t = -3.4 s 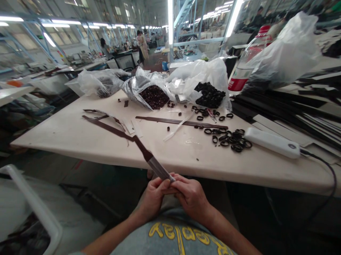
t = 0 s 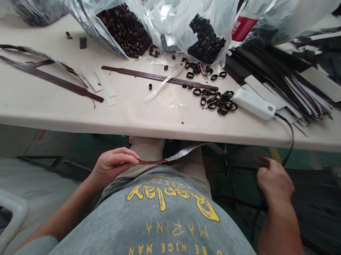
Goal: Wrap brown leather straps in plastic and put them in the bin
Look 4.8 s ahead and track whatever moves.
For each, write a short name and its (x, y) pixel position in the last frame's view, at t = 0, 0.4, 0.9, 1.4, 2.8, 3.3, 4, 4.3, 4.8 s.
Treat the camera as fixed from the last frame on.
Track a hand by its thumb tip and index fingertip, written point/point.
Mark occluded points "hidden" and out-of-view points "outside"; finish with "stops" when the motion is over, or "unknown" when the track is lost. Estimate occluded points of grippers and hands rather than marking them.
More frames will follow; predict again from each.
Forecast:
brown leather strap in plastic sleeve: (178, 155) (156, 167) (154, 159) (150, 161) (173, 149) (186, 138) (170, 140) (171, 139) (167, 144)
small brown leather loop: (150, 86) (150, 86) (150, 86) (150, 86) hidden (152, 100) (165, 135) (168, 135) hidden
left hand: (136, 165)/(138, 165) (136, 175)/(142, 175) (139, 158)/(139, 159) (147, 161)/(149, 163) (148, 88)/(154, 92) (153, 99)/(155, 96) (169, 136)/(170, 132) (172, 143)/(174, 133) (162, 139)/(164, 136)

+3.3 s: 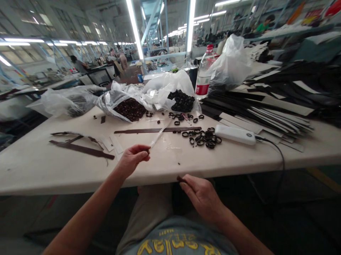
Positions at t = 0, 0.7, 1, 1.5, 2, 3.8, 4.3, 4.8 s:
brown leather strap in plastic sleeve: (181, 180) (167, 184) (167, 183) (166, 189) (167, 193) (160, 200) (174, 141) (222, 208)
small brown leather loop: (148, 152) (162, 180) (164, 180) hidden hidden hidden hidden hidden
left hand: (149, 152)/(150, 148) (164, 182)/(166, 176) (167, 187)/(169, 177) (159, 186)/(161, 181) (162, 193)/(165, 188) (172, 207)/(174, 199) (212, 205)/(207, 185) (164, 207)/(173, 210)
right hand: (181, 182)/(184, 192) (167, 187)/(170, 192) (166, 185)/(168, 192) (167, 195)/(172, 200) (167, 200)/(168, 199) (169, 206)/(167, 205) (164, 156)/(166, 163) (296, 153)/(304, 149)

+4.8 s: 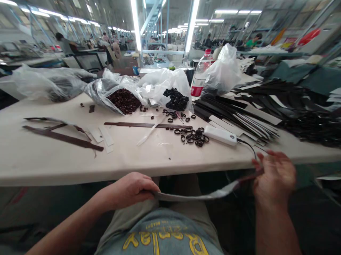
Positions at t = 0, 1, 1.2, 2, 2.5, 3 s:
brown leather strap in plastic sleeve: (205, 196) (161, 177) (161, 178) (168, 184) (172, 180) (180, 178)
left hand: (153, 197)/(162, 199) (150, 169)/(151, 166) (154, 171)/(153, 164) (167, 177)/(164, 186) (177, 170)/(169, 180) (172, 128)/(174, 128)
right hand: (266, 153)/(272, 150) (167, 184)/(168, 193) (166, 184)/(166, 193) (167, 186)/(168, 188) (171, 179)/(173, 185) (180, 181)/(177, 188)

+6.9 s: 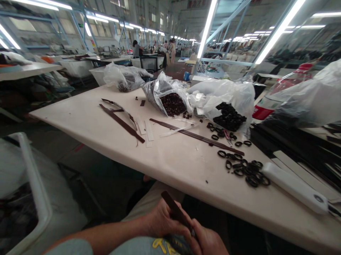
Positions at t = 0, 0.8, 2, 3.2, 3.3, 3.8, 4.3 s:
brown leather strap in plastic sleeve: (182, 219) (157, 174) hidden hidden hidden hidden hidden
brown leather strap: (194, 135) (194, 135) (194, 135) (207, 133) (215, 139) (225, 173) (225, 190)
clear plastic sleeve: (176, 131) (176, 131) (176, 131) (176, 131) (176, 131) (176, 131) (197, 146)
left hand: (193, 238)/(191, 226) (155, 173)/(161, 170) unknown
right hand: (187, 234)/(183, 231) (189, 210)/(186, 203) (215, 191)/(209, 189) (211, 135)/(210, 135) (220, 139)/(217, 141) (227, 174)/(221, 172) (219, 185)/(212, 181)

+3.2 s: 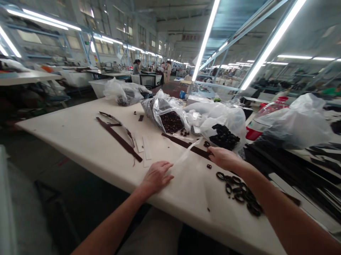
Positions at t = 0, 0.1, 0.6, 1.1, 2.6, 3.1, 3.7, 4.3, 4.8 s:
brown leather strap: (205, 154) (214, 161) (227, 202) (228, 222) (198, 239) (199, 229) (221, 233) (213, 253) outside
clear plastic sleeve: (186, 152) (186, 152) (186, 152) (224, 182) (195, 213) (198, 238) (166, 187) (155, 179) (154, 182)
left hand: (171, 177)/(173, 166) (172, 177)/(173, 166) (186, 178)/(185, 173) (198, 181)/(194, 185) (182, 239)/(178, 236) (185, 237)/(184, 237) (166, 193)/(165, 191) (158, 184)/(157, 187) (160, 188)/(158, 191)
right hand: (209, 156)/(207, 156) (218, 161)/(215, 162) (230, 203)/(222, 198) (223, 217)/(213, 209) (177, 216)/(182, 221) (180, 224)/(189, 233) (213, 219)/(207, 217) (212, 251)/outside outside

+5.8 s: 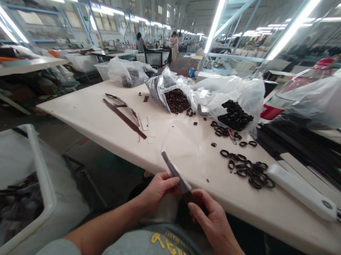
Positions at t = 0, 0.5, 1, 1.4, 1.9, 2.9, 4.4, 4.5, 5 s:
brown leather strap: (192, 203) (190, 208) (186, 202) (184, 199) (183, 200) (184, 206) (193, 213) (189, 210) (190, 213)
clear plastic sleeve: (169, 162) (174, 164) (170, 170) (169, 173) (175, 186) (180, 195) (194, 212) (191, 209) hidden
left hand: (180, 177)/(181, 181) (182, 184)/(184, 182) (175, 173)/(178, 172) (173, 171)/(176, 170) (175, 174)/(177, 173) (173, 177)/(173, 174) (176, 182)/(176, 180) (179, 187)/(180, 183) (181, 197)/(184, 191)
right hand: (190, 203)/(189, 204) (186, 207)/(184, 220) (184, 204)/(186, 221) (184, 204)/(185, 219) (185, 206)/(186, 219) (186, 219)/(183, 213) (190, 211)/(194, 226) (187, 209)/(190, 223) (192, 211)/(197, 229)

